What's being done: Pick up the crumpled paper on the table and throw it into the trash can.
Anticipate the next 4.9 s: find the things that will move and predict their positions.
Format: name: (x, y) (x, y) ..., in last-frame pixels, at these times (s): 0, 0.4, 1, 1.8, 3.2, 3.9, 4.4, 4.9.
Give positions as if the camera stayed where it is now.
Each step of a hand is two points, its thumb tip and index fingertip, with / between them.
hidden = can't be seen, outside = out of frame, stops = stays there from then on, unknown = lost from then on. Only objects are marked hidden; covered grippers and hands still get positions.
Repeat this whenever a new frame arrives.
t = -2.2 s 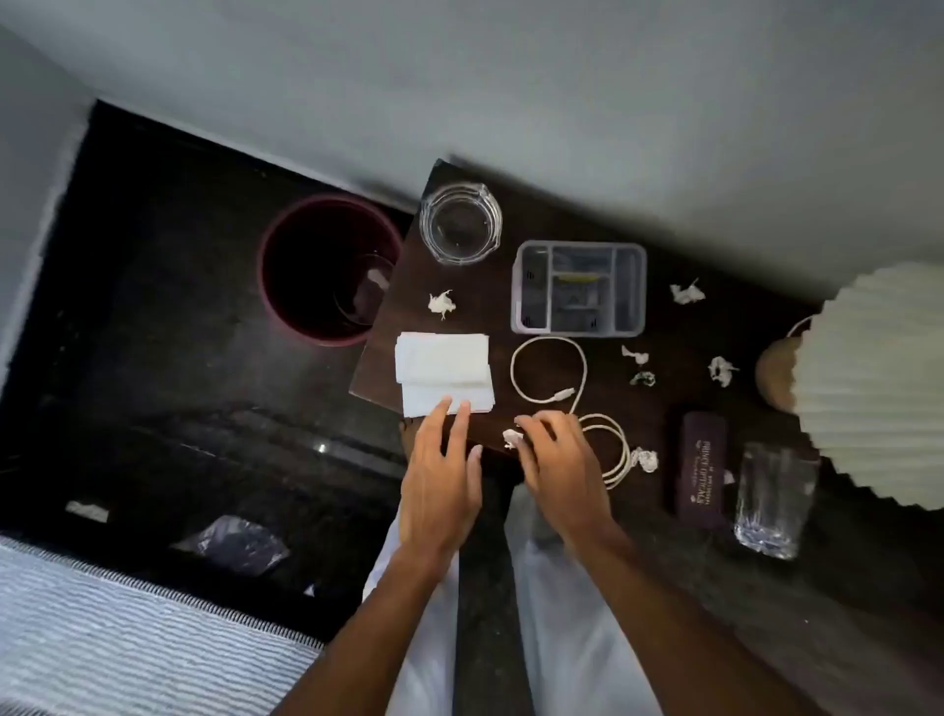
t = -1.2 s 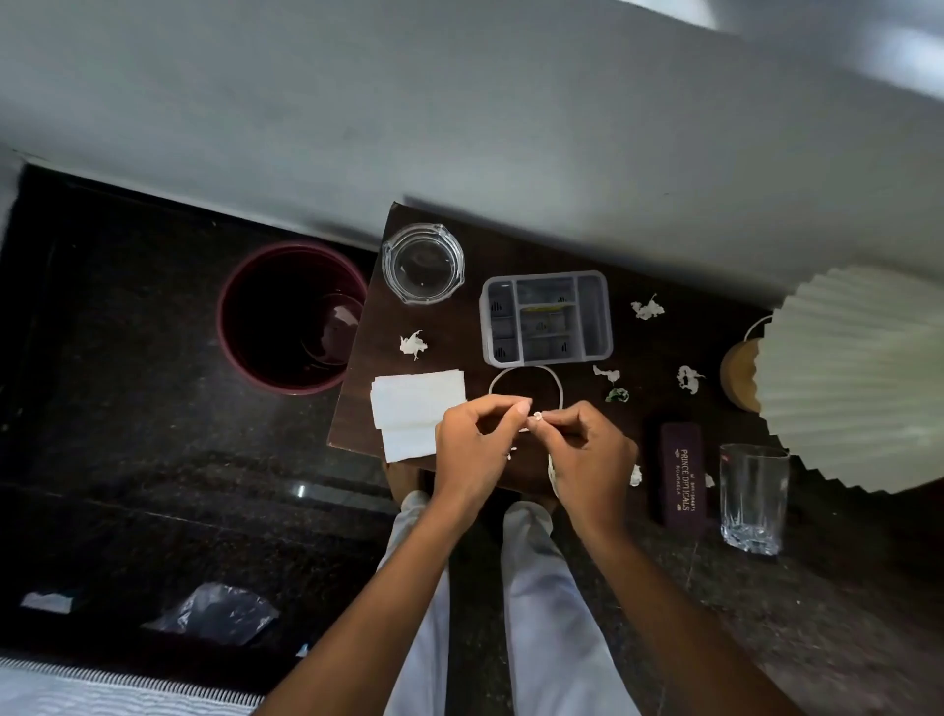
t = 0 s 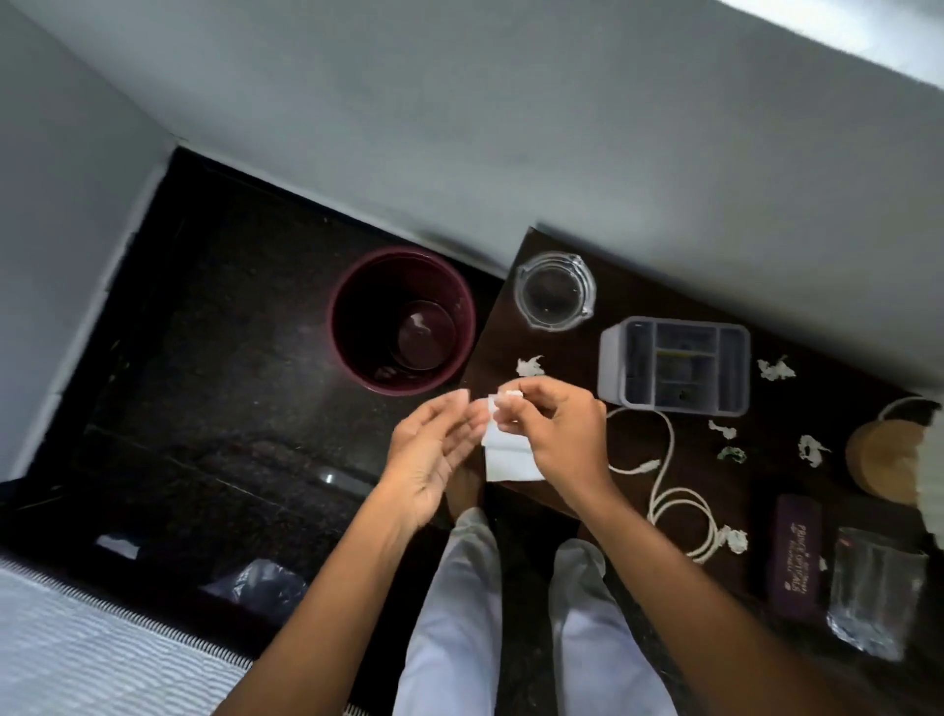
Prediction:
crumpled white paper wad: (509, 399) (450, 344) (411, 354) stops
crumpled white paper wad: (529, 368) (529, 368) (525, 364) (521, 359) (448, 327) stops
tiny white paper scrap: (607, 491) (607, 491) (607, 491) (607, 491) (607, 491) (607, 491) (602, 488) (587, 463)
left hand: (467, 400)/(469, 396) (360, 354)/(371, 346) (406, 369)/(418, 362) (471, 365)/(472, 352) (427, 344)/(432, 335) (574, 467)/(586, 461) (571, 469)/(580, 462) (581, 465)/(590, 459)
right hand: (506, 396)/(500, 395) (421, 344)/(416, 336) (483, 365)/(484, 350) (506, 356)/(507, 352) (505, 388)/(508, 367) (621, 519)/(626, 493) (607, 491)/(606, 489) (595, 469)/(591, 465)

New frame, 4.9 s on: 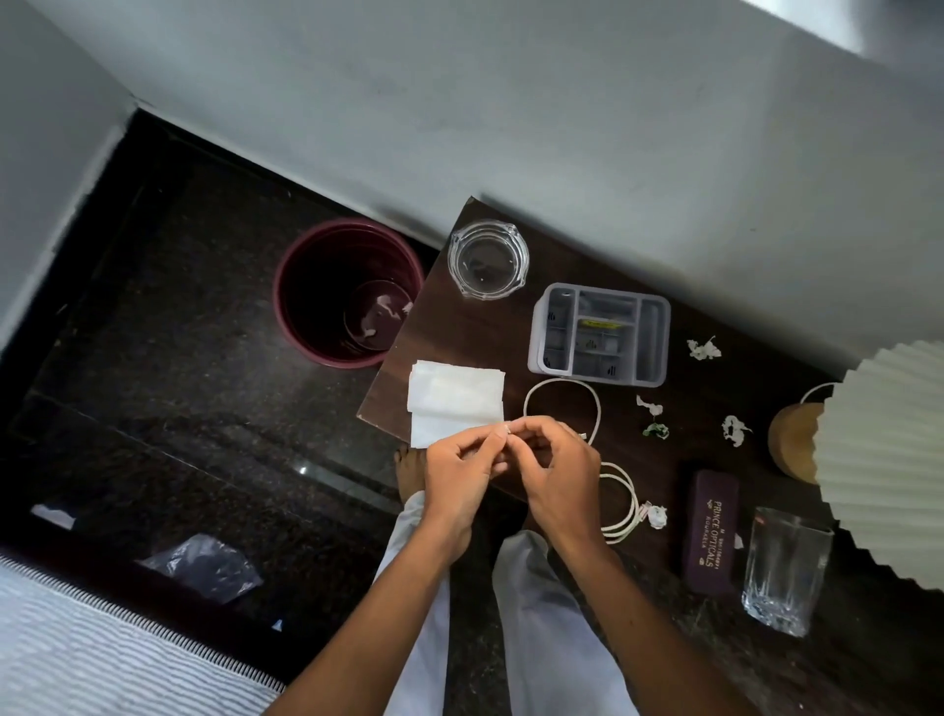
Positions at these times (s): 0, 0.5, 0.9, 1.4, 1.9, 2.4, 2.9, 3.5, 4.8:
tiny white paper scrap: (506, 428) (450, 375) (385, 327) (388, 312) (391, 300) stops
crumpled white paper wad: (656, 517) (656, 517) (656, 517) (656, 517) (656, 517) hidden hidden (625, 499) (428, 348)
left hand: (501, 430)/(511, 425) (438, 370)/(435, 364) (363, 318)/(361, 314) (324, 308)/(331, 301) (382, 340)/(402, 340) (548, 423)/(562, 421) (567, 440)/(582, 442) (554, 442)/(566, 441) (403, 331)/(403, 335)
right hand: (514, 435)/(510, 431) (460, 391)/(458, 371) (430, 368)/(421, 343) (416, 362)/(400, 336) (483, 416)/(480, 394) (657, 508)/(651, 483) (668, 508)/(659, 503) (647, 500)/(648, 490) (419, 381)/(425, 351)

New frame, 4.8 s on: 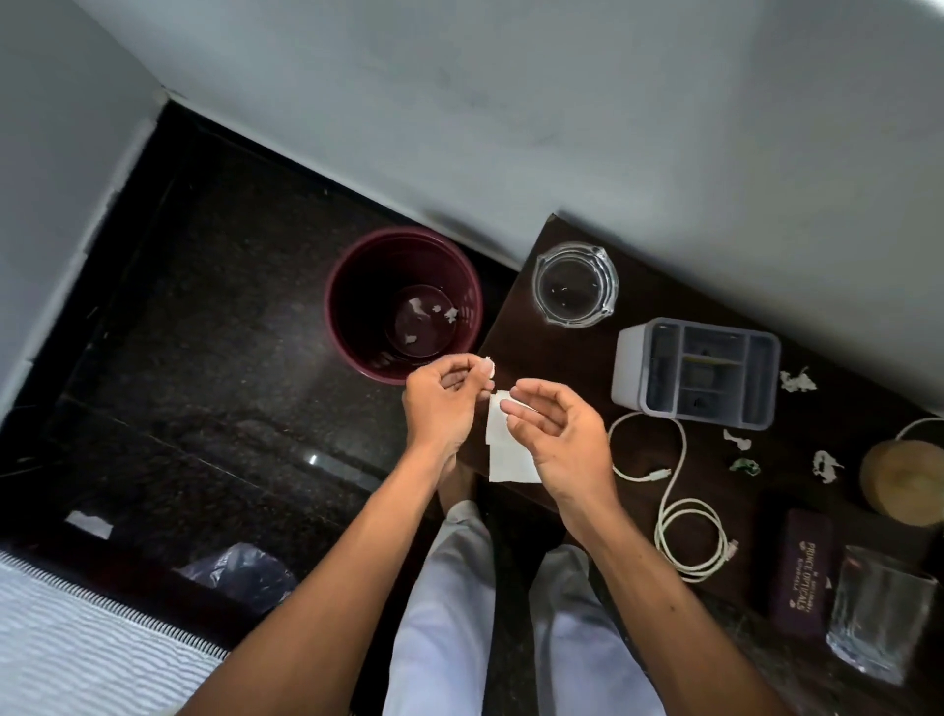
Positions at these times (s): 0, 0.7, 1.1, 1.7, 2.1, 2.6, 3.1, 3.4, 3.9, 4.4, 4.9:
crumpled white paper wad: (488, 366) (417, 340) (436, 341) stops
crumpled green-white paper scrap: (745, 466) (745, 466) (745, 466) (745, 466) (745, 466) (740, 469) (681, 483) (644, 458) (544, 409) (429, 333) hidden
left hand: (487, 363)/(487, 367) (411, 332)/(409, 331) (398, 321)/(406, 323) (562, 401)/(580, 399) (635, 436)/(650, 438) (647, 459)/(652, 458) (680, 467)/(685, 463) (646, 456)/(639, 442) (541, 409)/(539, 399) (420, 334)/(418, 330) (369, 312)/(384, 319)
right hand: (512, 421)/(518, 388) (508, 400)/(517, 372) (511, 398)/(521, 363) (648, 465)/(654, 447) (739, 475)/(763, 469) (728, 466)/(734, 471) (678, 482)/(678, 477) (639, 465)/(647, 449) (569, 448)/(578, 409) (521, 417)/(527, 380) (499, 404)/(508, 369)

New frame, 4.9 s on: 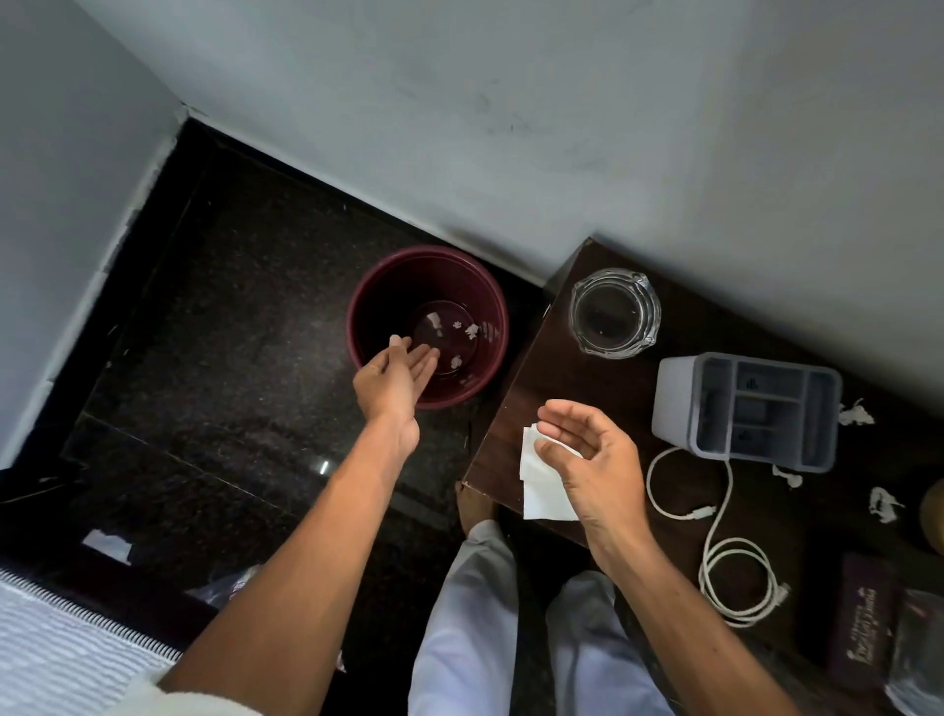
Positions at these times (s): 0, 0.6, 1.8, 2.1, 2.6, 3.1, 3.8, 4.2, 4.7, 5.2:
small twisted white paper scrap: (788, 477) (788, 477) (730, 494) (672, 488) (586, 432) (473, 370) (420, 334) (470, 358) (470, 358) hidden
left hand: (397, 341)/(411, 346) (513, 385)/(547, 395) (695, 492)/(705, 493) (688, 505)/(703, 499) (601, 461)/(603, 450) (486, 399)/(484, 393) (425, 352)/(417, 346) (393, 338)/(412, 339) (532, 409)/(564, 412) (703, 481)/(725, 490)
right hand: (538, 443)/(547, 406) (638, 488)/(650, 462) (754, 509)/(763, 508) (710, 513)/(731, 501) (626, 495)/(643, 463) (584, 465)/(593, 431) (533, 427)/(538, 396) (520, 416)/(526, 379) (641, 482)/(643, 459) (865, 486)/(871, 465)

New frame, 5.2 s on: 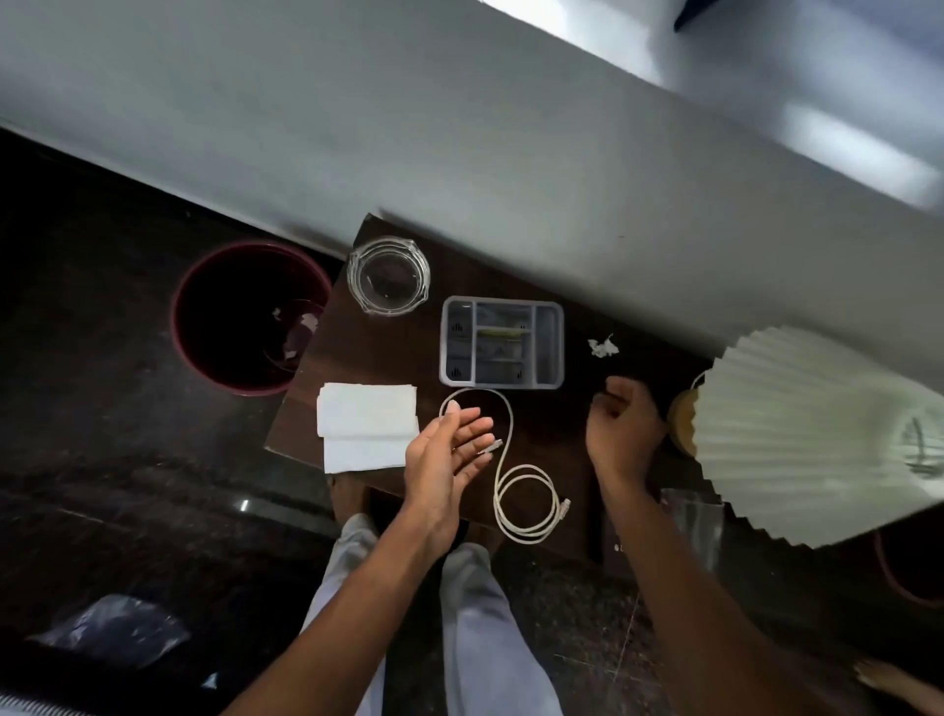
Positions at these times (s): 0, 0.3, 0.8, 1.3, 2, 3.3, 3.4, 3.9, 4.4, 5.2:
crumpled white paper wad: (602, 347) (602, 347) (595, 355) (590, 399) (456, 406) (258, 331) (253, 327) hidden hidden hidden
left hand: (457, 405)/(480, 413) (476, 403)/(499, 413) (467, 405)/(492, 414) (503, 426)/(511, 424) (445, 393)/(459, 397) (259, 337)/(257, 331) (244, 330)/(248, 326) (174, 295)/(232, 298) (343, 354)/(400, 366) (479, 409)/(517, 427)
right hand: (604, 400)/(610, 383) (600, 363)/(615, 337) (599, 356)/(594, 352) (588, 408)/(600, 396) (451, 408)/(482, 373) (329, 383)/(330, 328) (322, 382)/(325, 328) (313, 377)/(315, 325) (485, 426)/(478, 407) (618, 434)/(636, 408)

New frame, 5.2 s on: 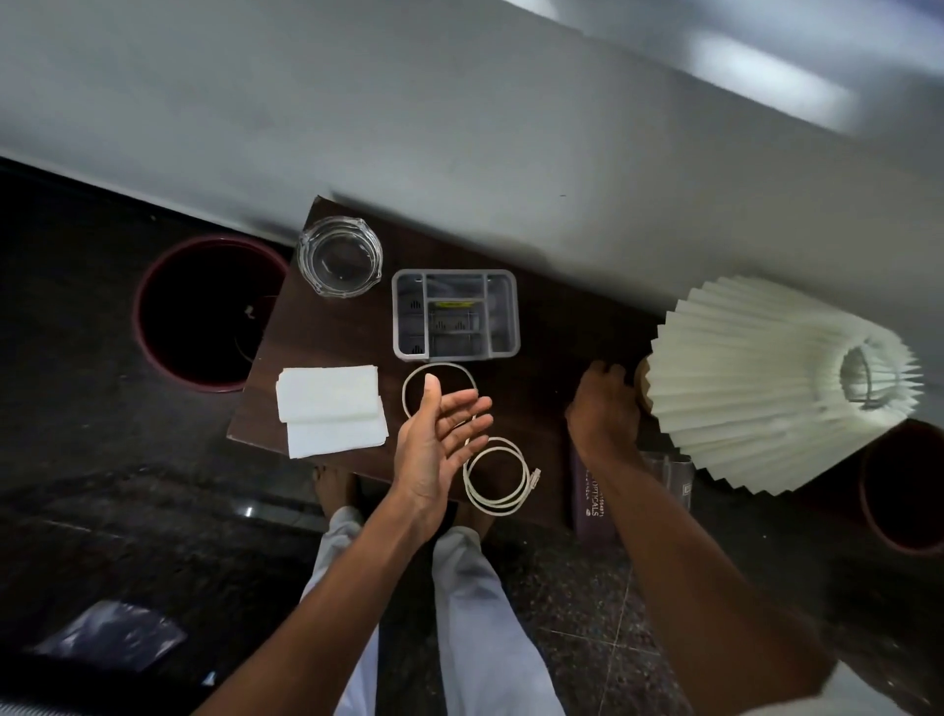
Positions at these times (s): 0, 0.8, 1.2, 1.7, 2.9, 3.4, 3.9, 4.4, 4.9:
crumpled white paper wad: hidden (506, 390) (458, 368) (384, 342) (196, 319) (200, 318) hidden hidden hidden
left hand: (432, 380)/(476, 398) (487, 390)/(494, 373) (454, 379)/(454, 356) (374, 351)/(373, 330) (190, 317)/(187, 314) (164, 311)/(183, 314) (203, 310)/(270, 320) (460, 398)/(495, 430) (493, 424)/(526, 452)
right hand: (583, 401)/(600, 373) (510, 389)/(510, 376) (457, 373)/(457, 360) (387, 372)/(393, 330) (255, 372)/(242, 309) (242, 361)/(249, 314) (333, 386)/(335, 361) (582, 483)/(579, 469) (641, 498)/(633, 491)

